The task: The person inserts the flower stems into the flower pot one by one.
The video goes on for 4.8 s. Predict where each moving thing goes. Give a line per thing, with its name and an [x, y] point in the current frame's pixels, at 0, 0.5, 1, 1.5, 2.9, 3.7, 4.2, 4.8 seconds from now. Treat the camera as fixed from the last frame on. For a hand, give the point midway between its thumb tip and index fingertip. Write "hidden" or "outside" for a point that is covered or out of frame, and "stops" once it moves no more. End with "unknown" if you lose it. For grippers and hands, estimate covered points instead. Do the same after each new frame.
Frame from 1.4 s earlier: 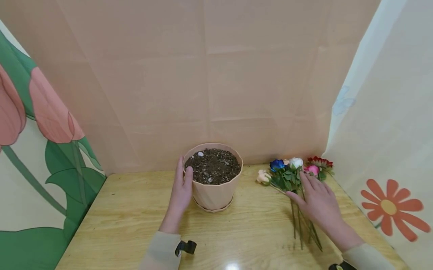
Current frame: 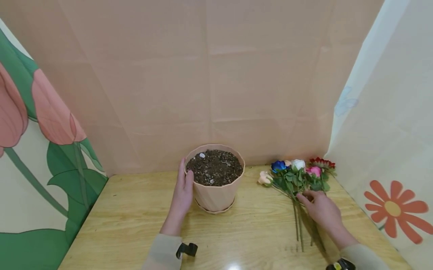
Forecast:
white rose: [298, 165] [298, 165] [298, 165] [298, 164] [304, 141] [311, 118] [308, 92] [277, 70]
right hand: [308, 195] [307, 197] [305, 199] [307, 197] [308, 182] [305, 163] [287, 143] [258, 126]

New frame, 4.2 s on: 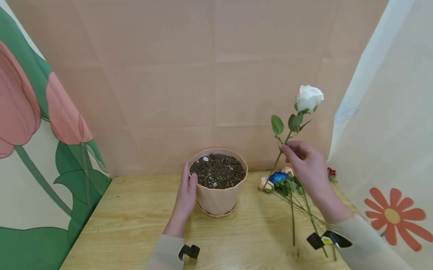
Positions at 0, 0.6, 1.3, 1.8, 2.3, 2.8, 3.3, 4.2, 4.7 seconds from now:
white rose: [309, 99] [280, 78] [229, 87] [207, 97] [203, 103] [202, 103] [200, 108] stops
right hand: [289, 147] [261, 131] [225, 132] [214, 137] [213, 141] [214, 141] [213, 145] [213, 146] [217, 145]

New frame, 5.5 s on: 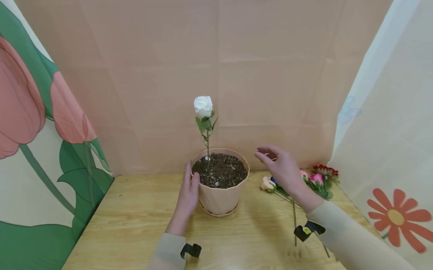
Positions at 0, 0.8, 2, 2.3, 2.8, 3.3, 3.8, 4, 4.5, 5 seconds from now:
blue rose: [274, 179] [274, 179] [274, 179] [274, 179] [274, 179] [274, 179] [280, 177] [280, 177] [283, 172] [281, 159]
right hand: [264, 152] [295, 175] [302, 201] [302, 201] [301, 203] [300, 206] [306, 200] [309, 201] [310, 198] [307, 189]

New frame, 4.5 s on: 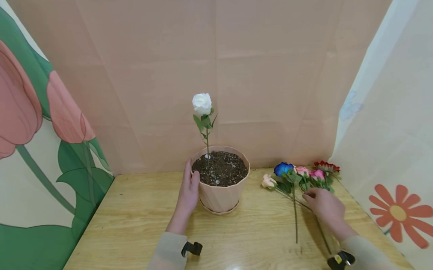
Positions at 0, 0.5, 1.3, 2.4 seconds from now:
blue rose: [283, 170] [282, 157] [283, 111] [237, 77]
right hand: [312, 196] [308, 186] [293, 151] [236, 119]

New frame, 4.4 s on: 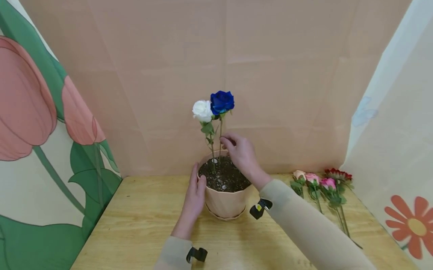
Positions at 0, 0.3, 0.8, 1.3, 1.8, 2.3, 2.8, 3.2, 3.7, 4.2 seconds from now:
right hand: [228, 139] [228, 148] [226, 150] [232, 149] [265, 152] [295, 167] [311, 189] [314, 202] [313, 210] [313, 209]

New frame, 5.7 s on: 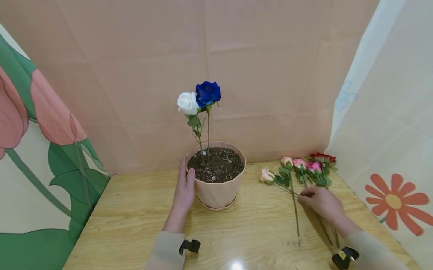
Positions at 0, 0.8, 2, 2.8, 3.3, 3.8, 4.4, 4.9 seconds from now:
peach rose: [267, 176] [268, 172] [287, 106] [266, 64] [247, 77] [233, 82] [227, 90] [226, 94]
right hand: [307, 197] [309, 196] [297, 152] [255, 121] [239, 124] [230, 125] [227, 132] [225, 135]

